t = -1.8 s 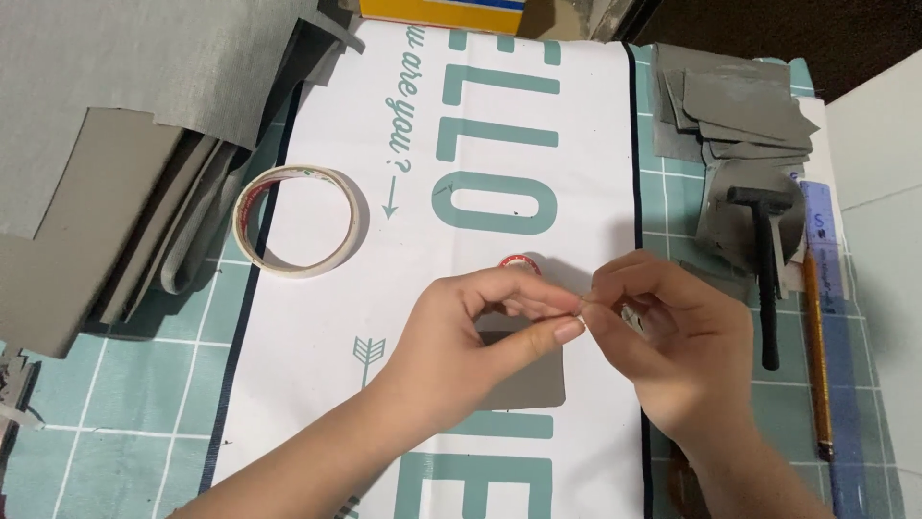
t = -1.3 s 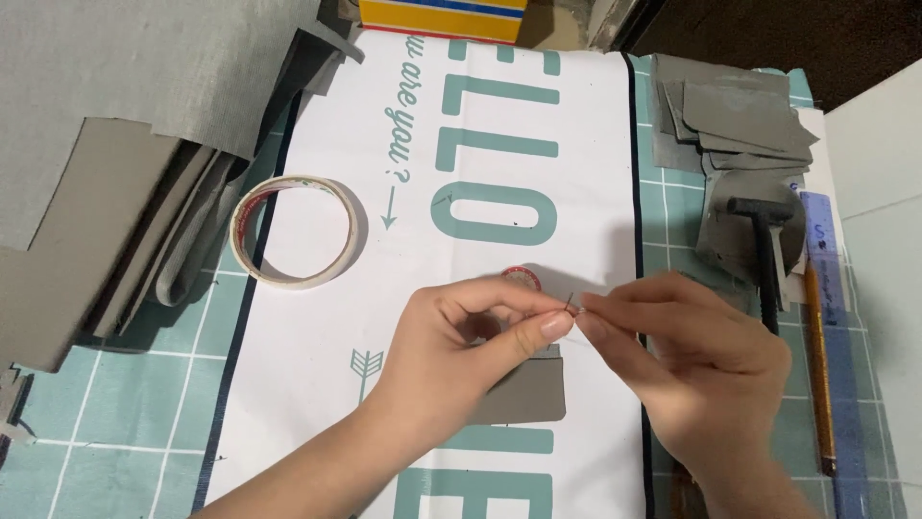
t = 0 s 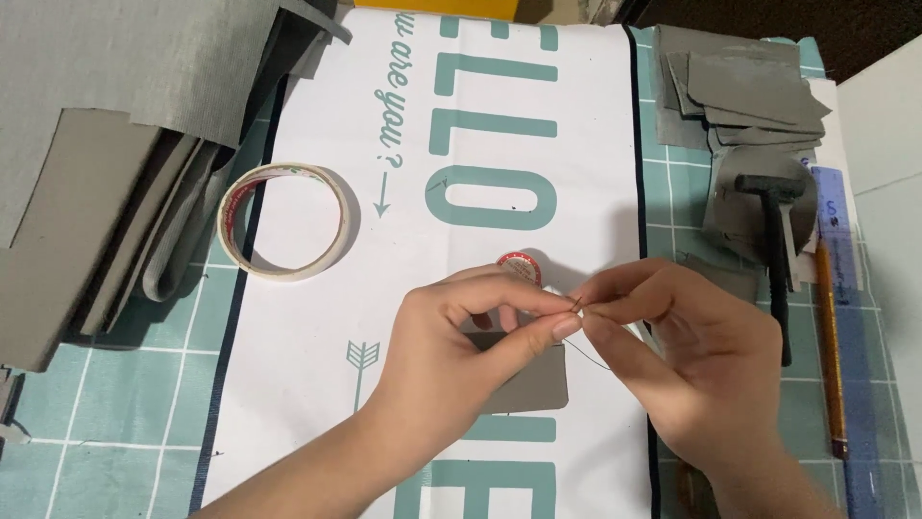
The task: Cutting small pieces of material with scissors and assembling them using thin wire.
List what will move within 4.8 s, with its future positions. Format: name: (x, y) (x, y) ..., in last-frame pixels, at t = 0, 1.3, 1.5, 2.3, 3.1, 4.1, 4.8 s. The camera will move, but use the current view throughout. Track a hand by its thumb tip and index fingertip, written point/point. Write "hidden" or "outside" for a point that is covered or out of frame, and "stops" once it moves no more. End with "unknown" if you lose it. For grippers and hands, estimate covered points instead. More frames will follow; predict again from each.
dark thread spool with red label: (517, 270) (517, 270) (517, 270) (517, 270) (517, 270) (517, 270) (558, 327)
sewing needle: (576, 306) (579, 312) (578, 310) (579, 311) hidden (572, 280) hidden
length of thin dark thread: (588, 356) (591, 356) (592, 353) (589, 355) (548, 336) (581, 210) (622, 277)
left hand: (573, 322)/(573, 316) (573, 327)/(576, 317) (575, 327)/(576, 314) (575, 329)/(579, 322) (546, 303)/(545, 312) (448, 267)/(493, 217) (548, 371)/(547, 319)
right hand: (593, 324)/(603, 335) (597, 321)/(604, 339) (599, 321)/(602, 328) (592, 320)/(598, 327) (569, 332)/(563, 322) (600, 274)/(596, 281) (724, 226)/(714, 215)

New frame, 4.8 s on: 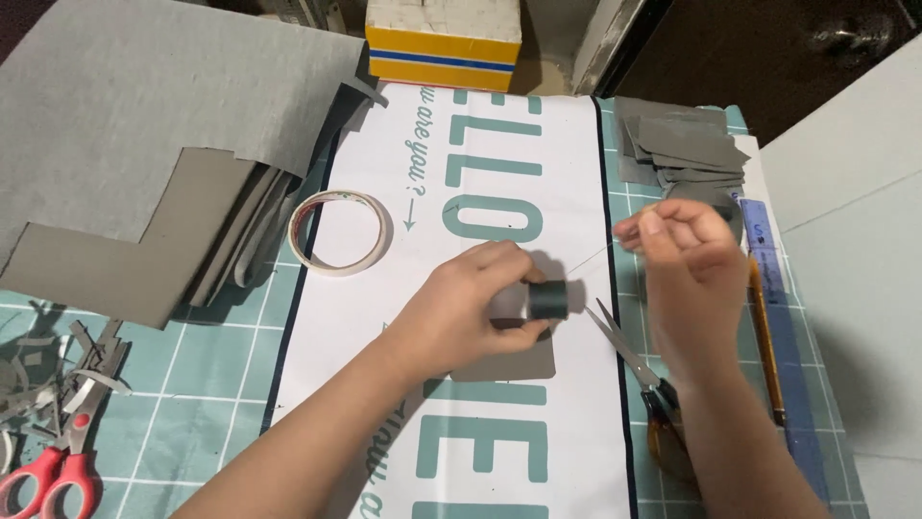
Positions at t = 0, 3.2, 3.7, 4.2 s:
dark thread spool with red label: (547, 300) hidden hidden (407, 418)
length of thin dark thread: (589, 258) hidden hidden (563, 411)

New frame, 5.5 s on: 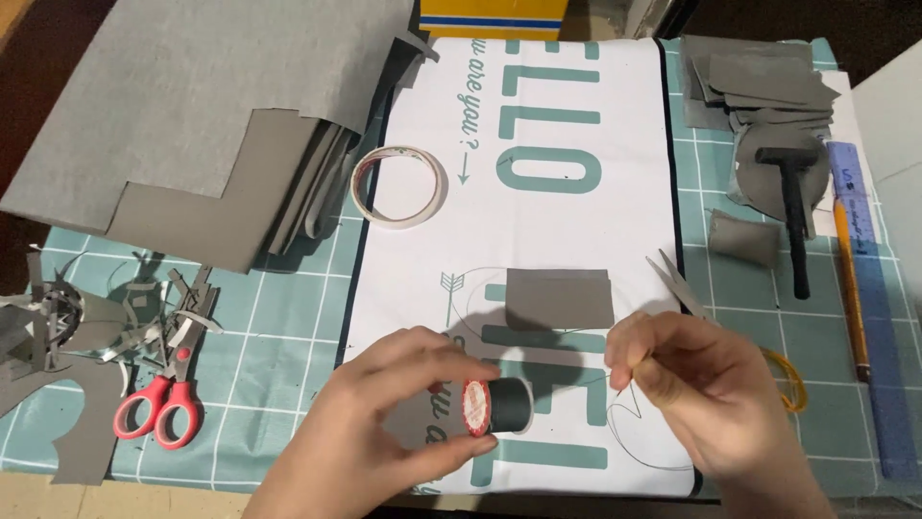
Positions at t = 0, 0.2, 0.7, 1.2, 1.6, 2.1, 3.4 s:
dark thread spool with red label: (498, 407) (488, 380) (415, 399) (350, 355) (395, 301) (387, 279) (387, 279)
length of thin dark thread: (612, 386) (621, 383) (632, 362) (633, 331) (634, 331) (640, 318) (644, 318)
left hand: (489, 436)/(494, 379) (482, 420)/(480, 361) (396, 434)/(405, 381) (310, 385)/(340, 362) (383, 337)/(384, 294) (380, 315)/(370, 253) (619, 401)/(631, 360)
right hand: (641, 363)/(624, 370) (664, 372)/(659, 370) (740, 334)/(737, 334) (839, 300)/(830, 289) (812, 276)/(797, 277) (838, 313)/(837, 298) (732, 388)/(721, 374)

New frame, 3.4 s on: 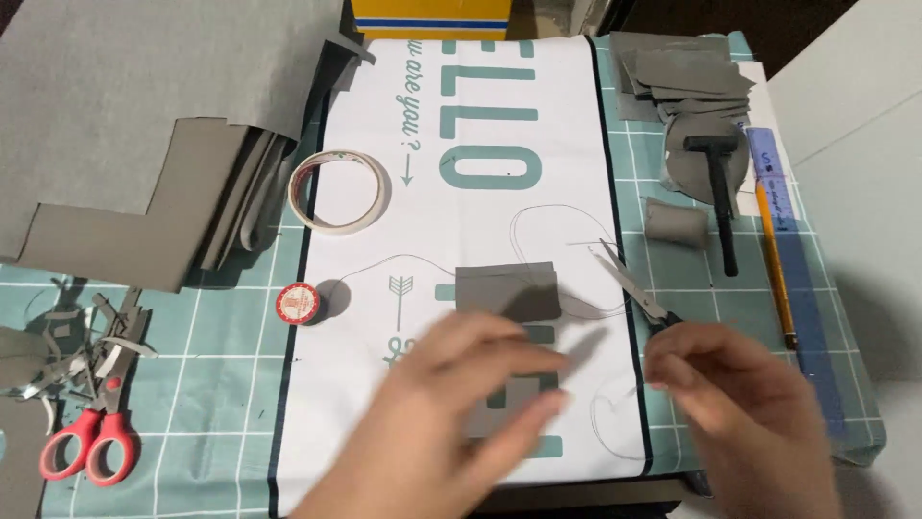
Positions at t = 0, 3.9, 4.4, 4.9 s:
length of thin dark thread: (591, 310) hidden (469, 283) (479, 281)
left hand: (547, 396)/(558, 354) (432, 241)/(405, 217) (699, 367)/(702, 361) (615, 332)/(620, 339)

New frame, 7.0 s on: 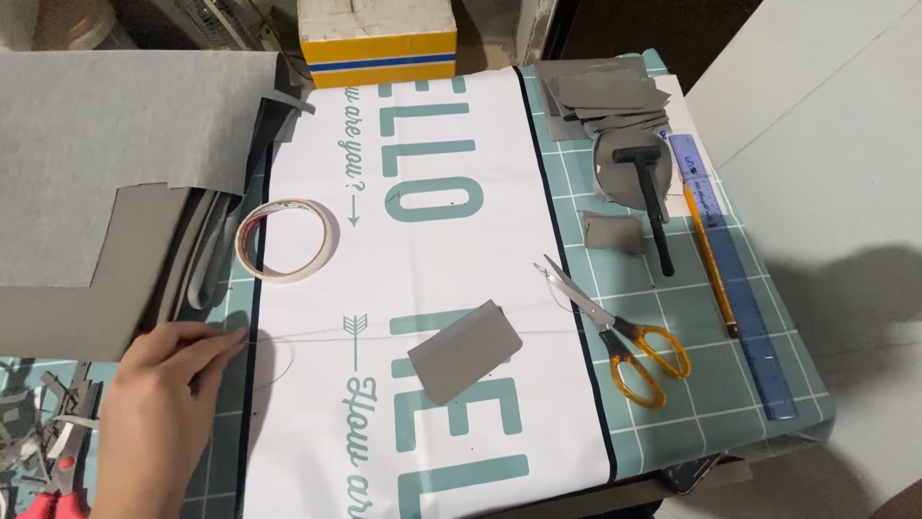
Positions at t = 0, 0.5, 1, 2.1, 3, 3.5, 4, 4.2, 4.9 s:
orange-handled scissors: (605, 321) (605, 321) (605, 321) (605, 321) (742, 427) (550, 492) (472, 397) (474, 406) (496, 357)
length of thin dark thread: (540, 333) (540, 345) (539, 361) (545, 356) (531, 369) (521, 364) (521, 361) (532, 359) (508, 297)
left hand: (230, 353)/(233, 334) (488, 358)/(510, 315) (545, 294)/(553, 292) (404, 346)/(406, 322) (405, 354)/(410, 342) (400, 337)/(400, 333) (410, 338)/(406, 333) (412, 340)/(408, 334) (407, 383)/(401, 332)

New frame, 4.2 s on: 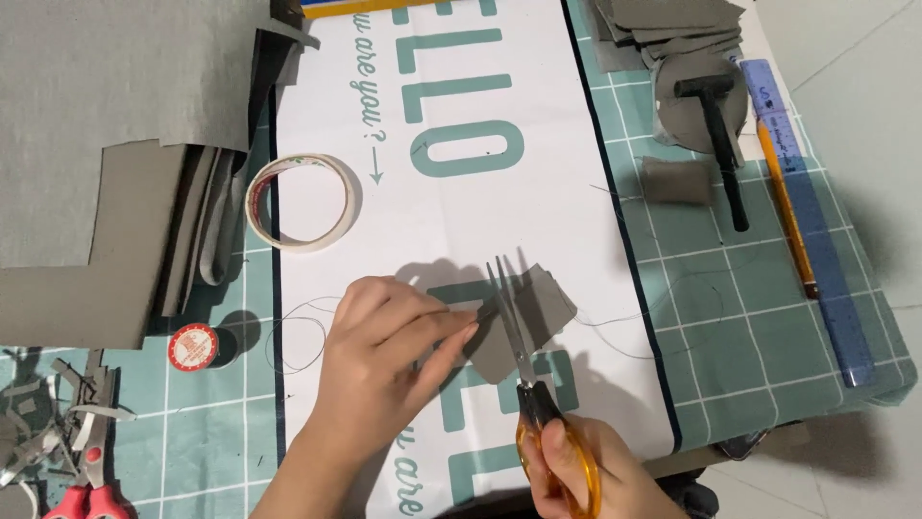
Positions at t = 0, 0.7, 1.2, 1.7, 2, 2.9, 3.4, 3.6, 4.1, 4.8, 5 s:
dark thread spool with red label: (194, 347) (194, 347) (206, 351) (386, 455) (469, 481) outside (549, 454) outside (700, 296) (732, 130) (725, 84)
orange-handled scissors: (530, 383) (558, 333) (525, 312) stops
length of thin dark thread: (605, 337) (575, 262) stops
left hand: (473, 324)/(470, 318) (475, 376)/(466, 318) (224, 370)/(194, 327) (373, 482)/(363, 414) (474, 511)/(452, 436) outside/(558, 478) (540, 496)/(541, 441) outside (647, 487)/(647, 477) (557, 360)/(556, 326) (508, 355)/(516, 326)
right hand: (553, 414)/(522, 447) (553, 408)/(555, 407) (540, 379)/(579, 339) (461, 500)/(417, 390) (522, 416)/(497, 423) (606, 411)/(571, 418) (614, 454)/(597, 451) (597, 434)/(587, 434) (602, 394)/(620, 419) (709, 170)/(726, 125) (694, 108)/(731, 73)

